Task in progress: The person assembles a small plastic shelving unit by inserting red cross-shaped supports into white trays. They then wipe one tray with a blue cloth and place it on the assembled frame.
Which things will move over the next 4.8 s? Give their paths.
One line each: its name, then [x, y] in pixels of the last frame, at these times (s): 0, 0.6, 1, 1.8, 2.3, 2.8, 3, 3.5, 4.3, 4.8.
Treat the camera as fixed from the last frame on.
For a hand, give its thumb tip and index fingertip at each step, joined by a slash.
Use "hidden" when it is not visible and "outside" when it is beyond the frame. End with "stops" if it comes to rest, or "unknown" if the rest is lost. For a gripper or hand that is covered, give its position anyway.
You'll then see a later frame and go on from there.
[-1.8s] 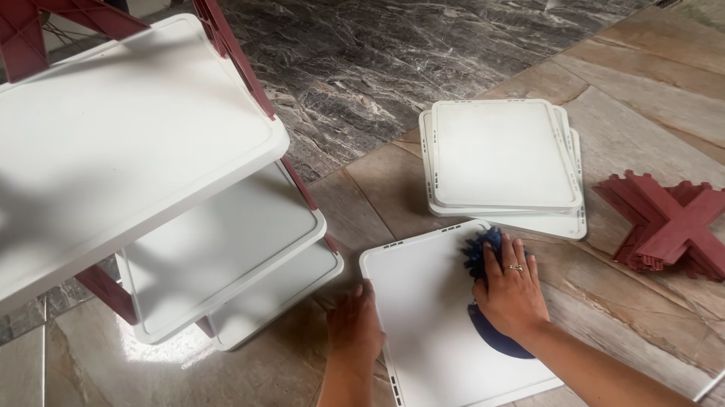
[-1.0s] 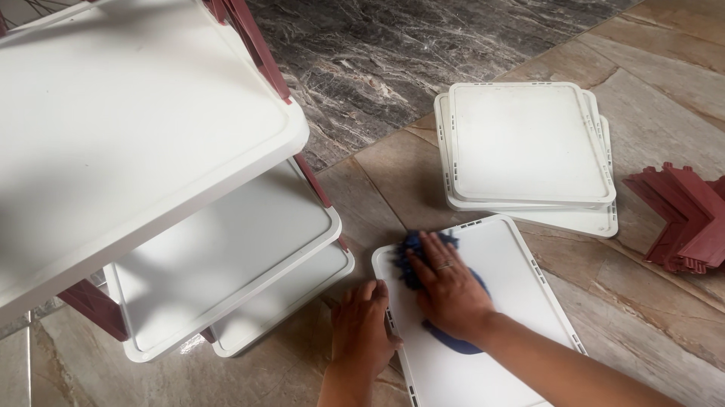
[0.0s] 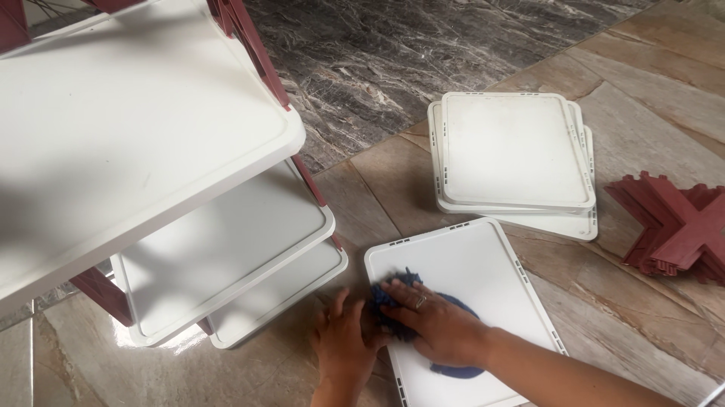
blue microfiber cloth: [424, 322] [440, 353] [456, 392] outside [537, 394] [507, 391] [475, 403] outside outside [453, 378]
left hand: [385, 340]/[360, 302] [376, 320]/[372, 294] [383, 317]/[367, 288] [388, 310]/[371, 287] [385, 315]/[370, 286] [391, 368]/[374, 284] [391, 369]/[375, 281] [393, 370]/[375, 283] [392, 372]/[376, 285] [389, 367]/[375, 283]
right hand: [399, 336]/[384, 306] [448, 377]/[397, 351] outside outside [523, 360]/[504, 337] outside/[474, 393] outside outside outside [443, 371]/[407, 340]

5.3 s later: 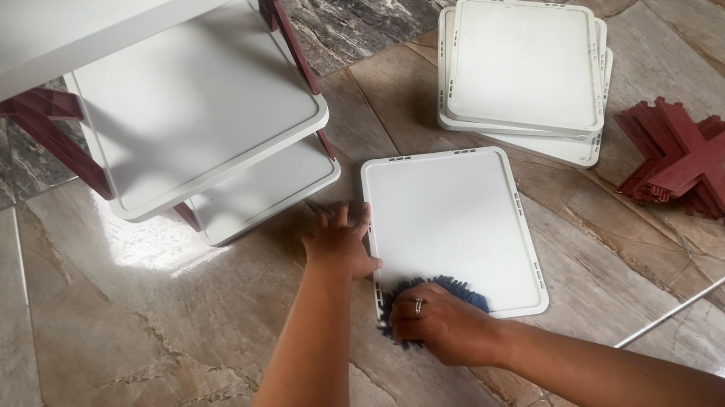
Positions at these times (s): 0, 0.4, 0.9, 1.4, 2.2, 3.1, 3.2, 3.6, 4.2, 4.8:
blue microfiber cloth: [433, 305] [479, 303] [559, 303] [609, 276] [542, 289] [454, 282] [449, 278] [423, 238] [410, 198] [423, 201]
left hand: [378, 266]/[365, 204] [380, 266]/[365, 203] [379, 265]/[365, 205] [378, 266]/[363, 203] [376, 264]/[361, 204] [368, 254]/[363, 208] [366, 254]/[362, 208] [367, 256]/[345, 207] [362, 250]/[352, 192] [361, 248]/[353, 194]
right hand: [413, 330]/[403, 341] [465, 314]/[454, 331] [537, 305]/[528, 317] [569, 239]/[566, 244] [518, 255]/[511, 270] [438, 315]/[407, 302] [433, 309]/[402, 299] [402, 260]/[373, 237] [375, 209]/[358, 179] [393, 201]/[379, 172]

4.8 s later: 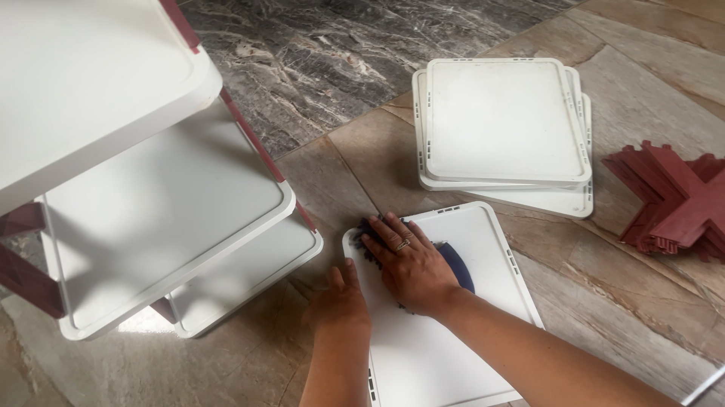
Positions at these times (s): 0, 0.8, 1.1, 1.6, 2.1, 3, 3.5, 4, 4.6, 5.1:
blue microfiber cloth: [415, 262] [472, 246] [472, 232] [492, 235] [524, 265] [566, 355] [574, 395] outside outside [499, 350]
white plastic tray: [442, 303] [439, 302] [440, 291] [443, 291] [444, 290] [442, 284] [442, 284] [443, 289] stops
left hand: [351, 316]/[341, 256] [360, 249]/[349, 228] [369, 251]/[352, 226] [374, 241]/[356, 220] [378, 236]/[361, 224] [382, 241]/[358, 220] [381, 249]/[354, 224] [380, 249]/[365, 247] [382, 254]/[355, 236] [362, 256]/[348, 238]
right hand: [382, 264]/[366, 233] [442, 241]/[430, 206] [442, 228]/[429, 193] [462, 228]/[458, 191] [493, 258]/[486, 221] [533, 350]/[527, 298] [531, 370]/[544, 340] [501, 375]/[517, 370] outside/[393, 402] [482, 317]/[485, 295]

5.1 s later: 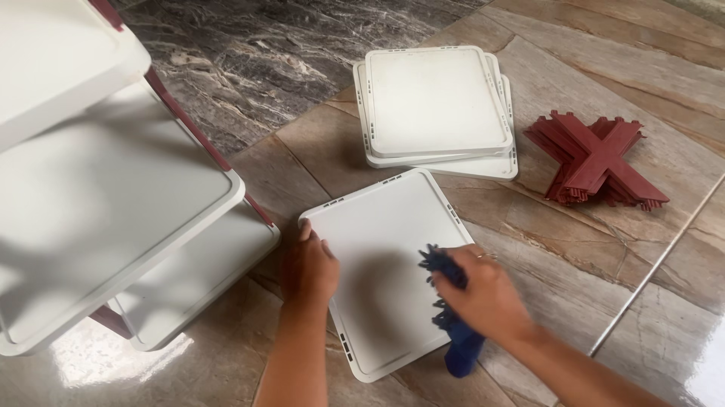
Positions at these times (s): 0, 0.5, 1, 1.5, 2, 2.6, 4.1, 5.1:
blue microfiber cloth: [455, 310] [429, 323] [381, 354] [481, 353] [452, 224] [508, 293] [512, 305] [481, 319]
white plastic tray: [399, 269] [405, 266] [403, 268] [399, 270] [401, 269] [398, 268] [395, 236] [396, 247]
left hand: [322, 244]/[308, 230] [316, 254]/[314, 227] [310, 263]/[311, 230] [313, 258]/[305, 225] [393, 253]/[376, 225] [391, 252]/[377, 227] [401, 264]/[376, 229] [391, 255]/[376, 238]
right hand: [437, 282]/[439, 263] [414, 297]/[406, 263] [390, 374]/[356, 350] [464, 324]/[443, 323] [434, 200]/[414, 179] [480, 274]/[462, 256] [497, 279]/[478, 251] [463, 293]/[432, 267]

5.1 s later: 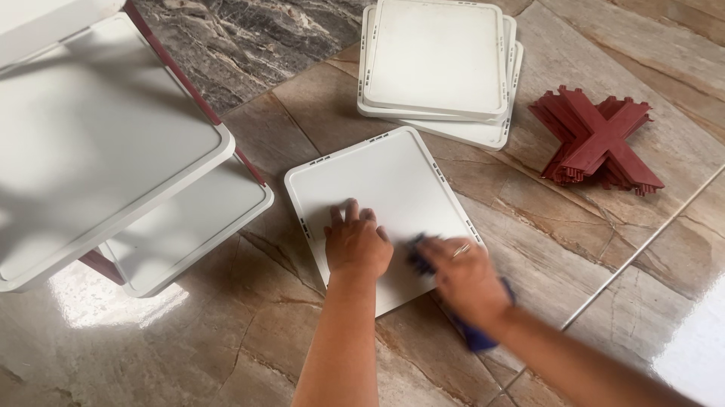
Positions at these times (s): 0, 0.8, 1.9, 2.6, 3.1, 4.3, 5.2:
blue microfiber cloth: [462, 296] [432, 340] [478, 308] [492, 296] [466, 331] [386, 348] [406, 356]
left hand: [379, 229]/[366, 211] [379, 225]/[370, 208] [382, 227]/[367, 206] [382, 229]/[367, 207] [384, 229]/[369, 206] [375, 214]/[359, 198] [377, 218]/[359, 200]
right hand: [448, 271]/[419, 244] [402, 310]/[375, 299] [474, 264]/[481, 256] [477, 265]/[464, 236] [438, 301]/[419, 271] [348, 321]/[345, 272] [385, 331]/[372, 319]

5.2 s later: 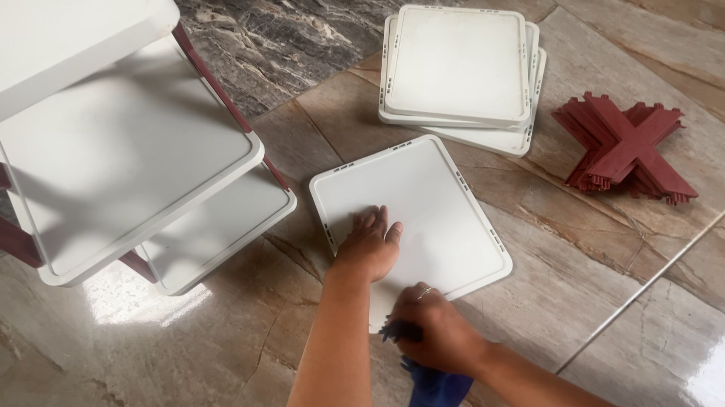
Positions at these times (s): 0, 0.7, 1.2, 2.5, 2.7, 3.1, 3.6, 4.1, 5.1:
blue microfiber cloth: [428, 366] [414, 370] [471, 310] [467, 359] [515, 339] [495, 354] [425, 373] [520, 345] [527, 303]
white plastic tray: [408, 228] [411, 230] [408, 231] [410, 233] [410, 233] [410, 233] [412, 234] [411, 237] [408, 244]
left hand: [397, 224]/[379, 205] [398, 221]/[378, 206] [395, 222]/[377, 206] [397, 223]/[376, 206] [395, 225]/[376, 209] [394, 223]/[375, 208] [396, 222]/[378, 209] [394, 224]/[378, 211] [385, 268]/[378, 219]
right hand: [406, 339]/[392, 327] [388, 345]/[364, 325] [477, 269]/[469, 255] [434, 335]/[425, 315] [480, 308]/[475, 293] [464, 329]/[456, 306] [397, 351]/[388, 327] [484, 307]/[480, 289] [490, 277]/[475, 265]

